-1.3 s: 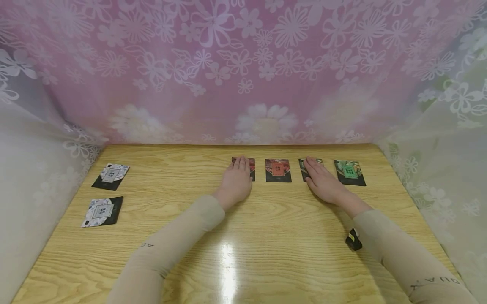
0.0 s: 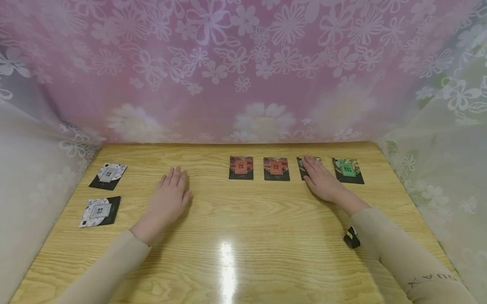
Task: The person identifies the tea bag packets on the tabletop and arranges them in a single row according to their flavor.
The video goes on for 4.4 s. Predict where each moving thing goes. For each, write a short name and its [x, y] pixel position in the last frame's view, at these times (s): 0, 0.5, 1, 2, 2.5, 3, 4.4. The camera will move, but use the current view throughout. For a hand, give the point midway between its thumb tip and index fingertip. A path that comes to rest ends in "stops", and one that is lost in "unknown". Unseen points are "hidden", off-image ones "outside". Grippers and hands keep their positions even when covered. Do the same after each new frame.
white and black tea bag packet: [100, 212] [100, 212] [99, 212] [108, 208] [128, 201] [145, 191] [198, 168]
left hand: [194, 180] [160, 192] [129, 203] [125, 209] [142, 205] [158, 196] [208, 173]

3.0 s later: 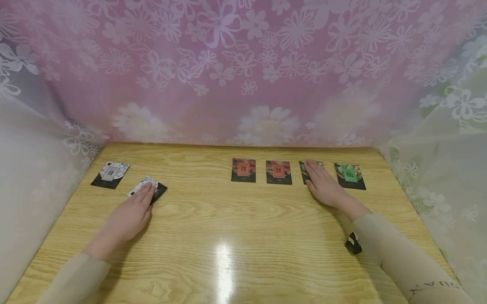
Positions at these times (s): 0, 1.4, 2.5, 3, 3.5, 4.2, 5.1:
white and black tea bag packet: [148, 191] [201, 169] [209, 169] stops
left hand: [160, 196] [211, 174] [223, 171] [222, 171] [224, 172] [203, 172] [134, 171]

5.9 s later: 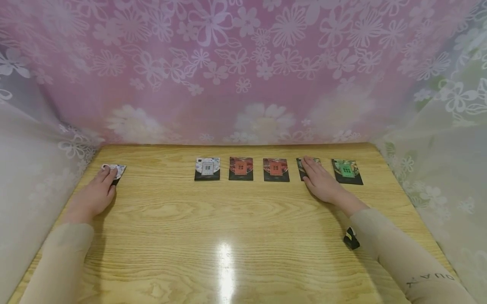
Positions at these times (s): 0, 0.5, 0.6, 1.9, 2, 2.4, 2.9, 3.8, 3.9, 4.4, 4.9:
white and black tea bag packet: [107, 177] [114, 174] [121, 173] [169, 168] [169, 168] [170, 169] [169, 168] hidden hidden hidden hidden
left hand: [122, 177] [129, 174] [135, 173] [181, 168] stops

